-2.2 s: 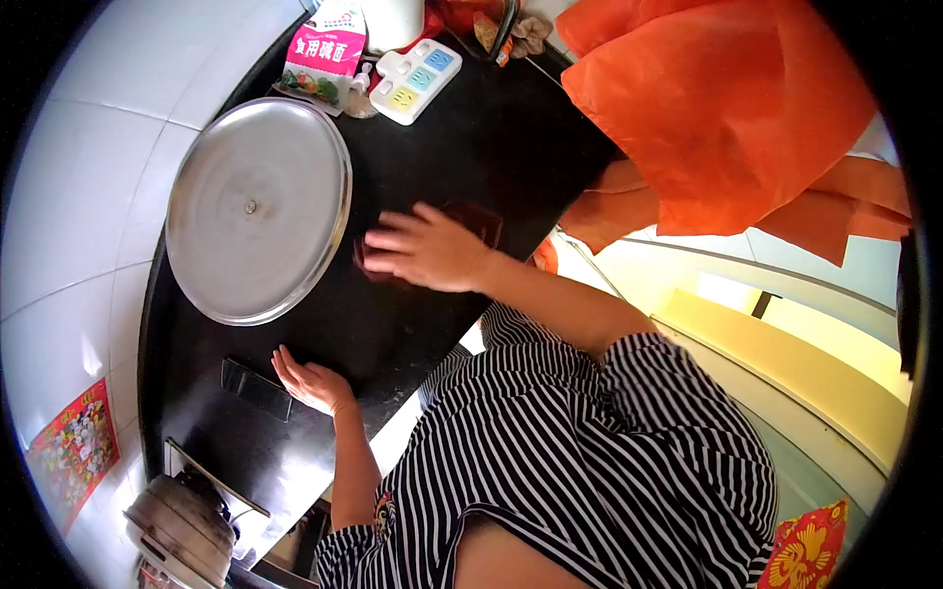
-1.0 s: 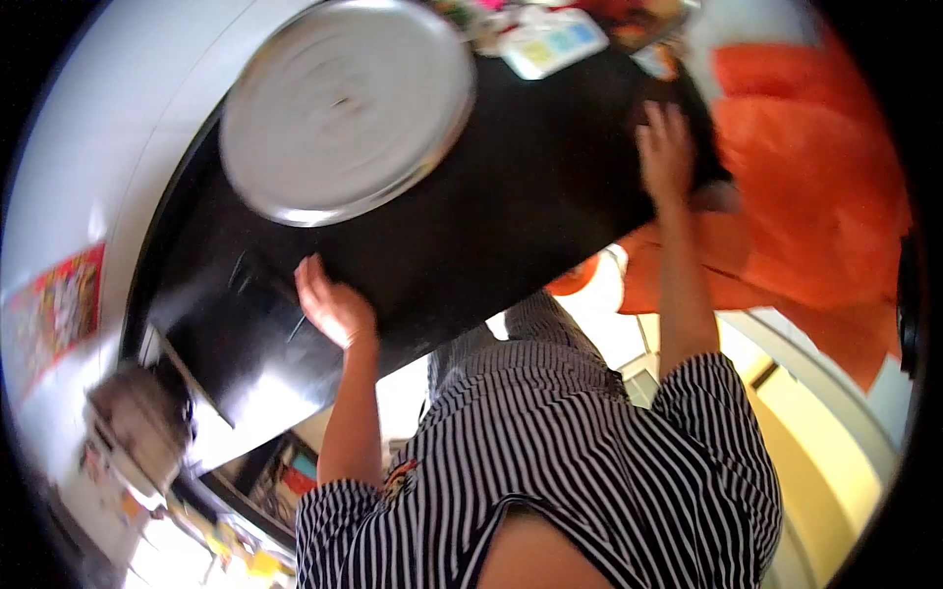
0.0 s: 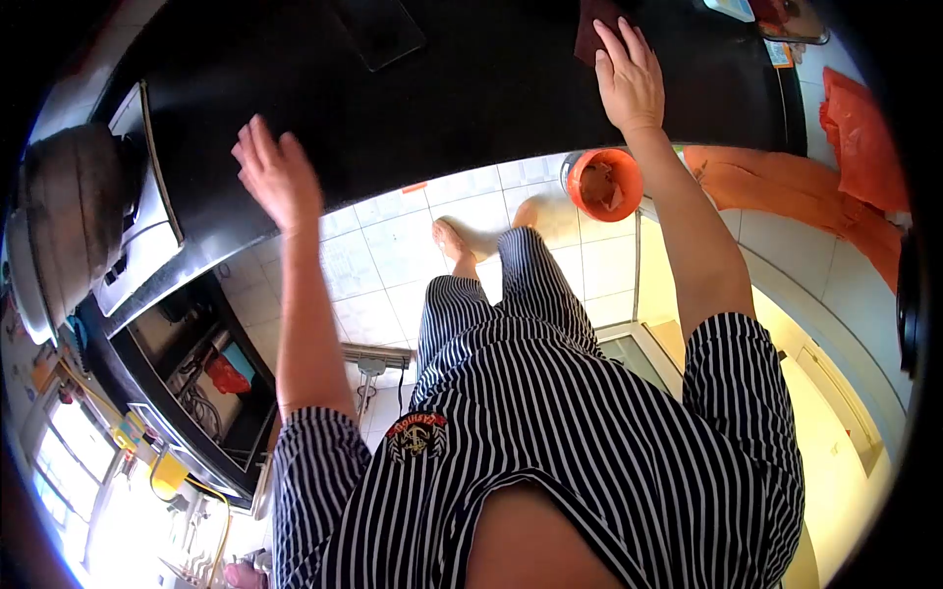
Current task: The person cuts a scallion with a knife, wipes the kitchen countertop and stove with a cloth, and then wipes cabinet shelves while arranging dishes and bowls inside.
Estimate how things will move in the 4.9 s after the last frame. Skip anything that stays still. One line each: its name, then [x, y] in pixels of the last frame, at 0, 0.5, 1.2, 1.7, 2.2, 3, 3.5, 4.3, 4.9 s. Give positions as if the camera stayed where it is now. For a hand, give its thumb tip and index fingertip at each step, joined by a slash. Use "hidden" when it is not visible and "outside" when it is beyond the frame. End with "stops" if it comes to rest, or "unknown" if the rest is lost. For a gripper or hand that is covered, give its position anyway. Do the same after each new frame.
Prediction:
dark maroon cloth: [595, 32] [592, 54] [504, 78] [484, 172] [475, 218] [484, 148] [489, 173] [539, 211] [539, 216]
clear plastic box with orange latch: hidden [413, 176] [413, 176] [413, 176] [413, 176] [414, 154] [438, 159] stops
yellow plastic bag: hidden [494, 157] [494, 157] [494, 157] [494, 157] [498, 115] [507, 128] stops
left hand: [293, 134]/[263, 114] [280, 161]/[249, 143] [292, 177]/[276, 151] [297, 206]/[269, 185] [374, 212]/[372, 198] [396, 169]/[409, 164] [419, 194]/[421, 189] [610, 107]/[605, 108] [597, 124]/[594, 127]
right hand: [601, 52]/[597, 22] [596, 61]/[598, 32] [521, 105]/[512, 73] [517, 132]/[525, 109] [475, 210]/[482, 206] [479, 132]/[483, 120] [480, 166]/[485, 165] [552, 206]/[545, 202] [550, 212]/[542, 210]

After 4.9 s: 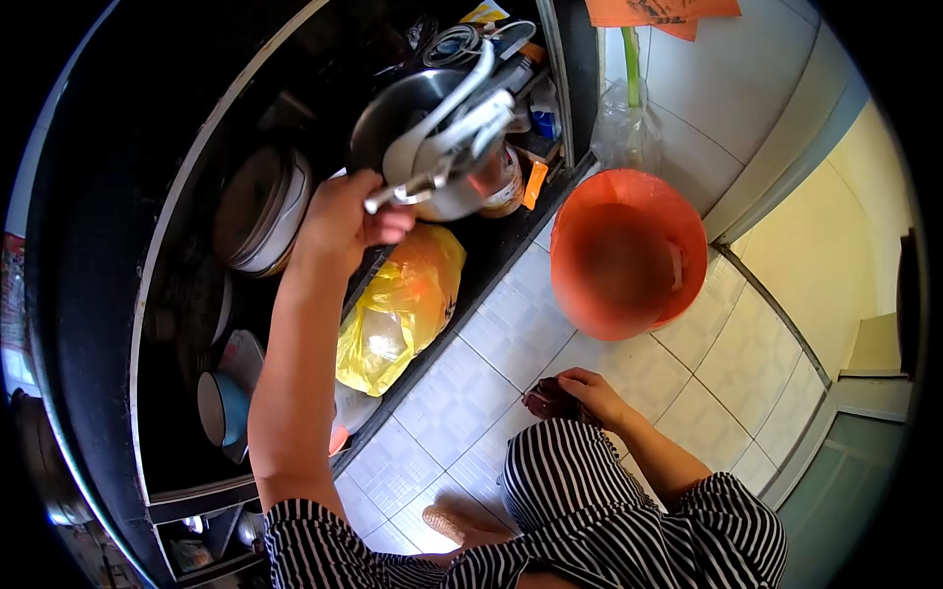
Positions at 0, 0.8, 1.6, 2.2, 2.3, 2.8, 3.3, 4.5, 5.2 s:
dark maroon cloth: [553, 399] [557, 201] [466, 94] stops
steel pot of spoons and utensils: [424, 147] [479, 417] [483, 411] stops
small white dish of garlic cloves: [305, 300] [305, 300] [305, 300] [305, 300] [305, 300] [305, 300] [307, 298] [341, 193] [289, 289]
stack of small red and white dishes: [351, 201] [351, 201] [351, 201] [351, 201] [351, 201] [351, 201] [351, 201] [351, 201] [318, 292]
left hand: [375, 172]/[392, 184] [443, 430]/[451, 424] [449, 417]/[442, 421] [346, 252]/[365, 259] [339, 252]/[361, 255] [289, 318]/[292, 309] [281, 306]/[295, 309] [323, 212]/[354, 209] [275, 311]/[299, 305]
right hand: [563, 379]/[554, 383] [577, 213]/[576, 190] [467, 101]/[472, 86] stops

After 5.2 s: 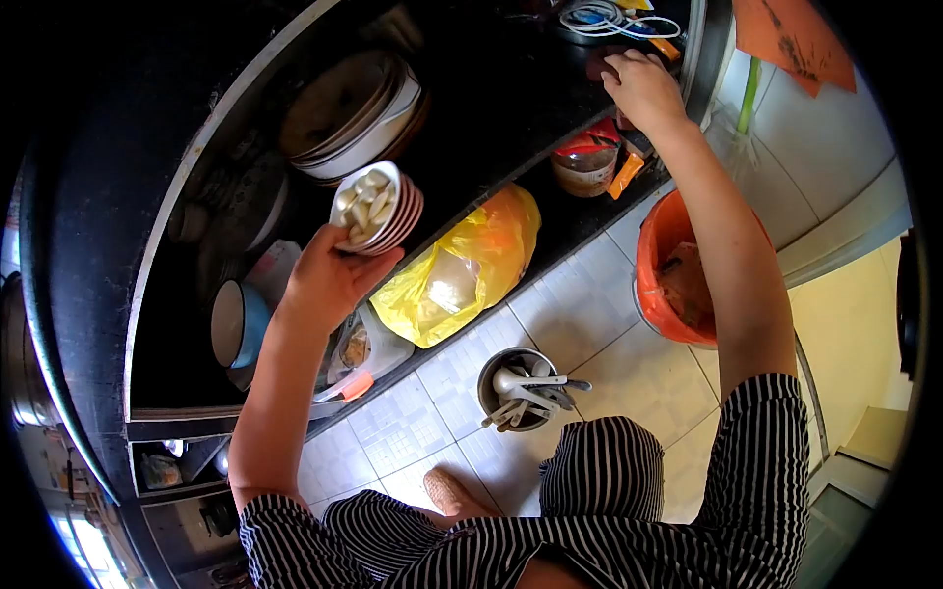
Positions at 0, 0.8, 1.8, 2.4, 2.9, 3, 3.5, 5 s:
dark maroon cloth: [601, 68] [561, 69] [531, 56] [454, 134] [568, 72] [581, 84] [605, 116] [480, 147]
small white dish of garlic cloves: [365, 205] [334, 234] stops
stack of small red and white dishes: [398, 216] [362, 240] stops
small steel cup: [390, 29] [390, 29] [408, 15] [399, 26] [403, 23] [400, 21] [395, 25] [444, 16]
left hand: [344, 225]/[370, 226] [390, 367]/[406, 356] [424, 6]/[421, 18] outside [407, 4]/[394, 2] [405, 1]/outside outside outside
right hand: [608, 74]/[610, 58] [575, 72]/[572, 56] [527, 64]/[524, 51] [459, 122]/[451, 122] [575, 38]/[569, 25] [562, 64]/[553, 40] [562, 77]/[559, 65] [520, 147]/[508, 138]

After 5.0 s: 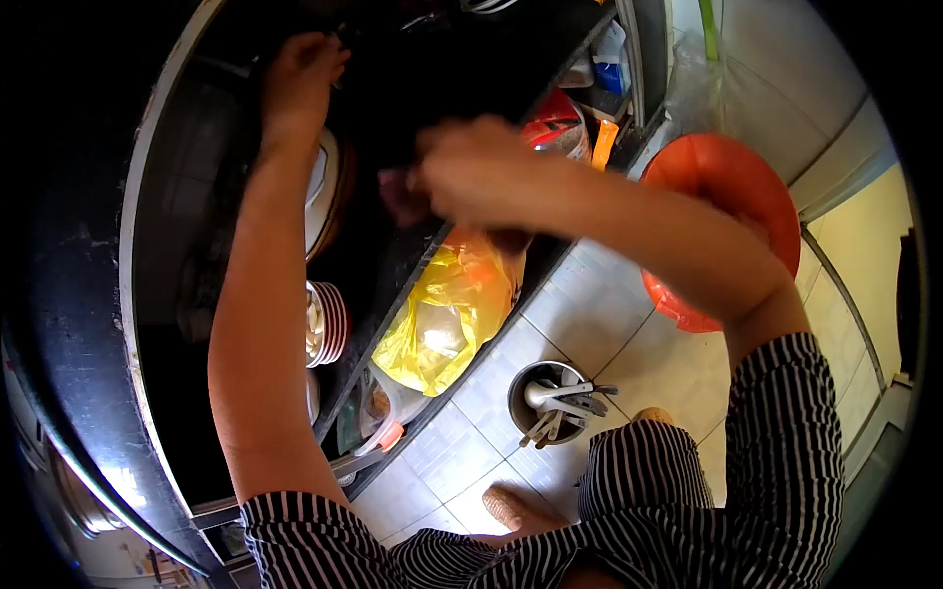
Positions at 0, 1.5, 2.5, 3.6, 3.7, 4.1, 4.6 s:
dark maroon cloth: [410, 194] [452, 186] [522, 337] [301, 325] [365, 363] [370, 343] [334, 287]
small white dish of garlic cloves: [314, 322] [314, 322] [364, 209] [370, 180] stops
stack of small red and white dishes: [334, 324] [334, 324] [403, 216] [383, 214] stops
floral serving plate: [289, 378] [289, 378] [289, 378] [289, 378] [296, 387] [308, 385] [332, 422]
left hand: [332, 40]/[329, 36] [302, 375]/[292, 356] [368, 248]/[355, 225] [281, 448]/[296, 444] [282, 445]/[297, 442] [290, 444]/[297, 436] [297, 476]/[299, 461]
right hand: [451, 179]/[438, 172] [412, 147]/[413, 144] [531, 325]/[506, 307] [303, 331]/[299, 312] [302, 341]/[294, 320] [323, 315]/[317, 298] [323, 292]/[311, 268]

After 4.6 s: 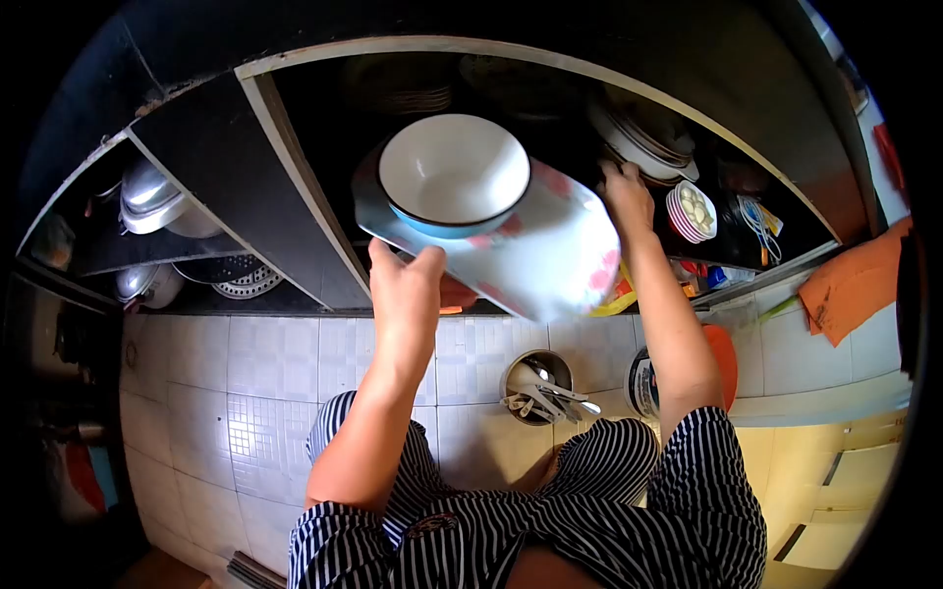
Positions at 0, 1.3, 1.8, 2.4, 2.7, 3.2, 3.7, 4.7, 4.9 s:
dark maroon cloth: [606, 191] [549, 207] [481, 210] [432, 261] [541, 233] [647, 269] [639, 342] [687, 295] [670, 368]
floral serving plate: [523, 250] [555, 412] [546, 409] [576, 424] [583, 421] [545, 277] [492, 194] [476, 165] [476, 165]
blue bowl with white interior: [454, 174] [544, 318] [522, 311] [568, 333] [580, 324] [484, 194] [414, 144] [394, 142] [394, 142]
left hand: [431, 250]/[411, 235] [486, 392]/[457, 335] [473, 394]/[437, 334] [512, 411]/[478, 353] [527, 400]/[496, 348] [472, 278]/[468, 268] [428, 211]/[423, 216] [420, 218]/[431, 218] [465, 253]/[463, 229]
right hand: [601, 184]/[603, 164] [576, 212]/[561, 200] [422, 202]/[409, 182] [495, 258]/[483, 255] [581, 262]/[563, 252] [662, 294]/[650, 280] [648, 371]/[652, 352] [709, 305]/[700, 298] [698, 351]/[681, 343]

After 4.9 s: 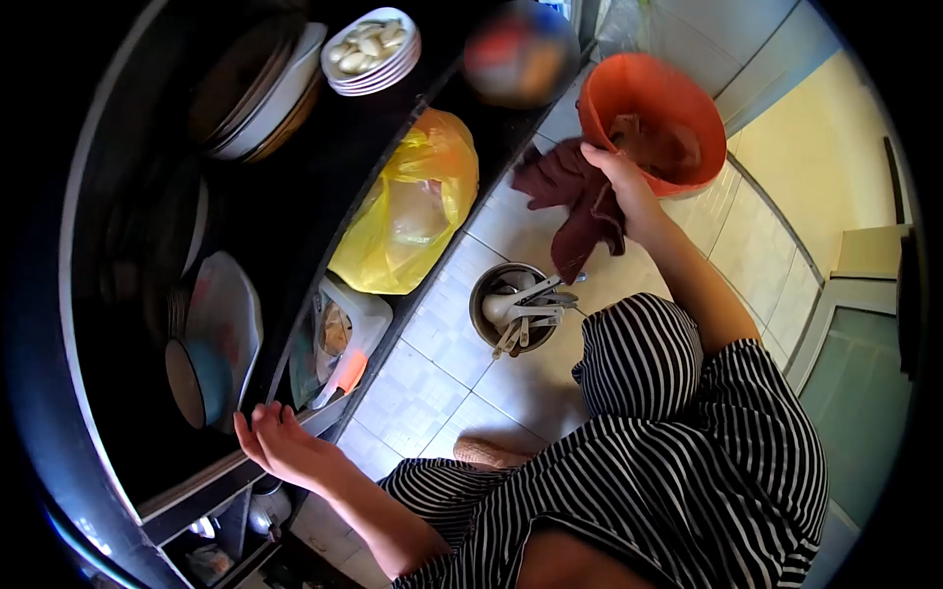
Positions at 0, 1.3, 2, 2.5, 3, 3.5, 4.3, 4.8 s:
dark maroon cloth: [575, 199] [426, 124] [499, 108] [488, 115] [482, 113] [491, 112] [506, 111] [500, 123]
yellow plastic bag: [408, 206] [383, 191] [388, 193] [444, 135] stops
small orange packet: [552, 72] [552, 72] [552, 72] [552, 72] [552, 72] [546, 69] outside outside
left hand: [264, 413]/[249, 398] [396, 238]/[390, 195] [400, 235]/[390, 196] [517, 153]/[522, 136] [555, 91]/[560, 78] [560, 83]/[559, 62] outside [516, 125]/[499, 117]
right hand: [584, 143]/[560, 154] [421, 129]/[412, 118] [511, 132]/[511, 130] [478, 136]/[478, 131] [480, 131]/[475, 121] [507, 123]/[505, 110] [485, 136]/[489, 127] [479, 148]/[483, 144]

